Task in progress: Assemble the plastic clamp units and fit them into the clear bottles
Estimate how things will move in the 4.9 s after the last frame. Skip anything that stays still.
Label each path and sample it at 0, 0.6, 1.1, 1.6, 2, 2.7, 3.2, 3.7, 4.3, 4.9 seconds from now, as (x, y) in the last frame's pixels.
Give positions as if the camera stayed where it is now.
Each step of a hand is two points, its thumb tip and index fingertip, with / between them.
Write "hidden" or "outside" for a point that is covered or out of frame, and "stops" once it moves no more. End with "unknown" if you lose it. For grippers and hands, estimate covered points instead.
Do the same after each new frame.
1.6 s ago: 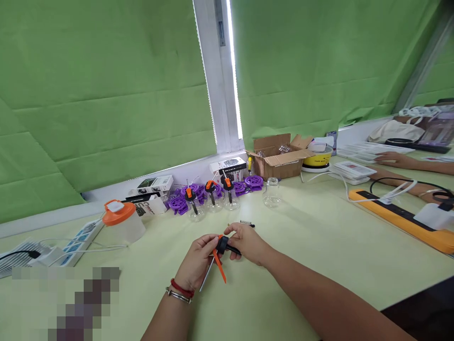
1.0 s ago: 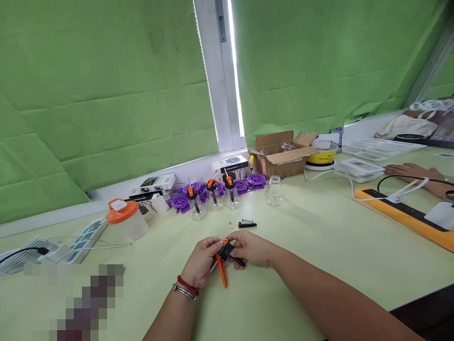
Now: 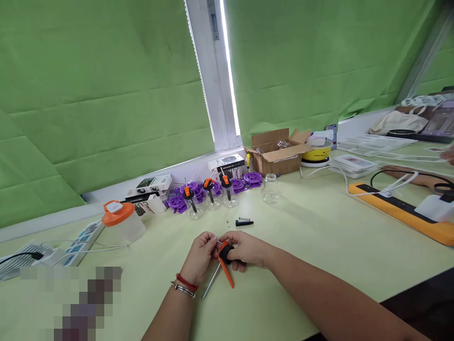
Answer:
black cap with metal spout: (226, 253) (232, 251) (233, 249) (229, 244) (238, 218) (210, 247) (157, 243) (167, 244) (152, 252) (152, 252)
orange plastic lever: (224, 266) (228, 267) (229, 265) (226, 264) (194, 243) (194, 240) (194, 238) (194, 238) hidden hidden
small metal pin: (219, 242) (208, 229) (211, 231) stops
clear bottle: (230, 199) (230, 199) (230, 199) (230, 199) (230, 199) (230, 199) (230, 199) (229, 198) (213, 247) (209, 295)
black cap with metal spout: (226, 182) (226, 182) (226, 182) (226, 182) (226, 182) (226, 182) (226, 182) (226, 182) (192, 230) (199, 250)
orange plastic lever: (226, 179) (226, 179) (226, 179) (226, 179) (226, 179) (226, 179) (226, 179) (225, 179) (188, 221) (203, 239)
black plastic pump tube: (228, 195) (228, 195) (228, 195) (228, 195) (228, 195) (228, 195) (228, 195) (228, 194) (213, 243) (206, 283)
left hand: (220, 236)/(217, 242) (208, 232)/(210, 232) (216, 238)/(218, 243) (229, 249)/(230, 249) (195, 231)/(190, 238) (205, 233)/(209, 227) (165, 237)/(159, 233) (168, 242)/(170, 242) (206, 230)/(187, 214) (208, 254)/(205, 234)
right hand: (227, 258)/(220, 246) (234, 255)/(229, 244) (235, 253)/(230, 243) (229, 247)/(226, 233) (239, 220)/(238, 211) (222, 248)/(204, 242) (229, 221)/(227, 202) (225, 203)/(233, 190) (210, 264)/(221, 238) (224, 219)/(231, 228)

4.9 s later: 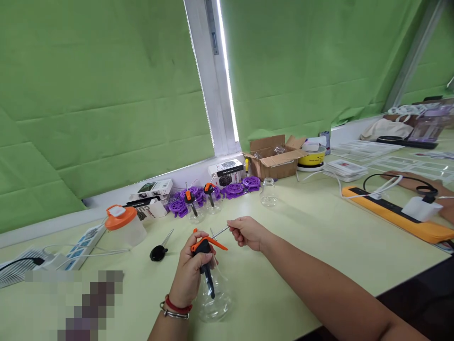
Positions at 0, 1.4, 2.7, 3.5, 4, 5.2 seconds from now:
clear bottle: (213, 294) (200, 282) (209, 261) (219, 242) (217, 246) (258, 195)
black cap with metal spout: (203, 250) (194, 244) (185, 241) (189, 247) (195, 250) (182, 249)
orange plastic lever: (206, 240) (202, 238) (191, 226) (194, 232) (195, 230) (181, 228)
black plastic pump tube: (210, 282) (200, 278) (205, 254) (215, 244) (208, 246) (204, 237)
left hand: (211, 254)/(208, 235) (197, 246)/(198, 235) (180, 235)/(184, 228) (194, 234)/(195, 247) (192, 232)/(198, 246) (181, 231)/(185, 243)
right hand: (225, 222)/(232, 231) (229, 223)/(229, 222) (216, 243)/(216, 251) (224, 250)/(218, 229) (228, 253)/(212, 247) (254, 206)/(266, 196)

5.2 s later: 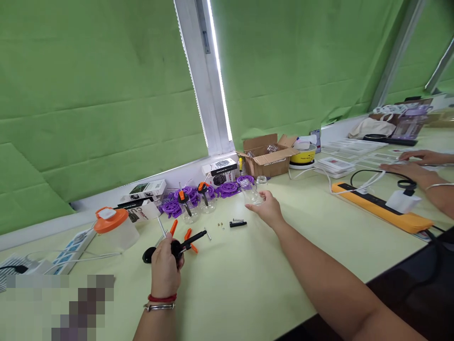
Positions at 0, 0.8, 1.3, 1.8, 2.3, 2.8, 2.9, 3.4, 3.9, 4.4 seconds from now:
black cap with metal spout: (175, 249) (180, 249) (190, 252) (192, 230) (198, 233) (204, 239) stops
orange plastic lever: (173, 228) (180, 228) (191, 233) (188, 241) (198, 227) (203, 231) (203, 231) hidden hidden hidden
black plastic pump tube: (197, 237) (203, 240) (211, 249) (216, 248) (215, 252) stops
left hand: (174, 232)/(179, 243) (179, 233)/(183, 246) (191, 235)/(190, 250) (214, 252)/(187, 226) (221, 259)/(199, 227) (225, 260)/(205, 232) (224, 259)/(205, 233) (224, 257)/(205, 237) (223, 256)/(207, 239) (224, 256)/(207, 241)
right hand: (248, 204)/(259, 194) (251, 208)/(251, 205) (215, 243)/(219, 252) (212, 238)/(215, 255) (210, 245)/(215, 259) (211, 248)/(218, 260) (211, 248)/(218, 260) (219, 253)/(211, 255) (225, 252)/(215, 256) (227, 252)/(225, 259)

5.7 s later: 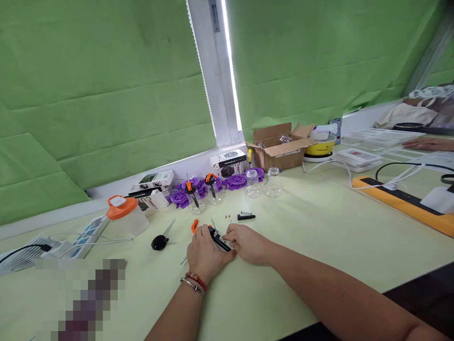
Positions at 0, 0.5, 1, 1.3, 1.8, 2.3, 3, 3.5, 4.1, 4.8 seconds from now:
black cap with metal spout: (211, 232) (211, 231) (210, 230) (207, 227) (203, 234) (212, 245) hidden hidden hidden (203, 246)
orange plastic lever: hidden hidden hidden hidden hidden (216, 277) hidden hidden hidden (203, 264)
black plastic pump tube: (223, 244) (222, 247) (222, 248) (218, 241) (233, 234) (236, 227) (227, 241) (232, 230) (237, 220) (241, 212)
left hand: (232, 248)/(213, 233) (233, 255)/(211, 226) (233, 258)/(210, 222) (230, 252)/(206, 220) (207, 233)/(201, 228) (222, 238)/(215, 231) (220, 227)/(229, 233) (229, 234)/(232, 234) (225, 231)/(230, 229) (260, 276)/(271, 271)
right hand: (235, 244)/(233, 251) (241, 239)/(234, 236) (239, 237)/(229, 223) (222, 246)/(230, 254) (237, 241)/(241, 242) (242, 232)/(243, 228) (227, 237)/(229, 234) (232, 214)/(237, 220) (237, 205)/(243, 213) (245, 203)/(247, 208)

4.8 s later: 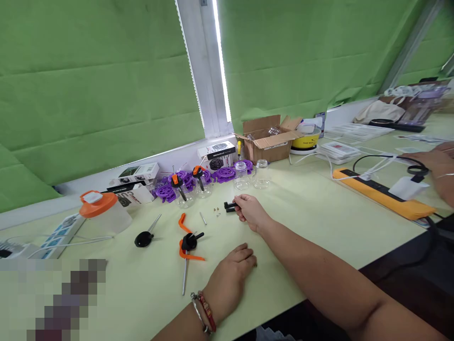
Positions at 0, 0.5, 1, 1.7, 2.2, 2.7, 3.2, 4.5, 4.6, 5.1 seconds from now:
black plastic pump tube: (231, 206) (233, 207) (233, 219) (227, 220) stops
metal coil spring: hidden (247, 259) (239, 247) (239, 247) (239, 247) (239, 247) (239, 247) hidden hidden hidden
left hand: (248, 267)/(259, 263) (243, 264)/(254, 251) (238, 256)/(244, 241) (196, 225)/(200, 218) (185, 224)/(190, 217) (180, 224)/(185, 217) (179, 223)/(184, 217) (173, 222)/(177, 218) (174, 222)/(177, 222) (199, 242)/(191, 244)
right hand: (234, 196)/(236, 201) (232, 198)/(237, 203) (236, 221)/(236, 221) (218, 263)/(214, 262) (205, 269)/(204, 274) (201, 275)/(201, 281) (234, 202)/(233, 204) (239, 200)/(241, 202) (239, 201)/(241, 203) (219, 216)/(227, 225)

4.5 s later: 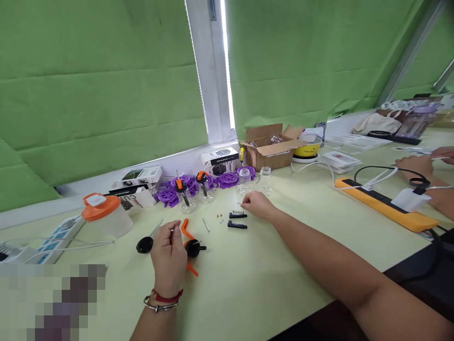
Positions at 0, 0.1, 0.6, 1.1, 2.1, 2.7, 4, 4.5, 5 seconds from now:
black cap with metal spout: (192, 248) (192, 248) (196, 253) (201, 252) (207, 254) (201, 249) (207, 232) (223, 207) (217, 213)
orange plastic lever: (192, 270) (192, 270) (194, 275) (189, 284) (190, 276) (181, 270) (194, 259) (174, 236) (183, 230)
small metal pin: hidden hidden (207, 248) (212, 254) (210, 247) (205, 241) hidden (207, 227) (207, 227)
left hand: (177, 228)/(181, 224) (178, 228)/(180, 229) (202, 250)/(194, 251) (209, 249)/(205, 244) (211, 240)/(214, 254) (199, 237)/(205, 241) (202, 243)/(201, 229) (177, 231)/(176, 232) (183, 230)/(183, 238)
right hand: (242, 207)/(244, 209) (241, 207)/(244, 209) (223, 223)/(230, 232) (214, 268)/(212, 254) (213, 248)/(209, 253) (211, 249)/(210, 253) (210, 227)/(209, 229) (226, 205)/(225, 207) (222, 212)/(222, 212)

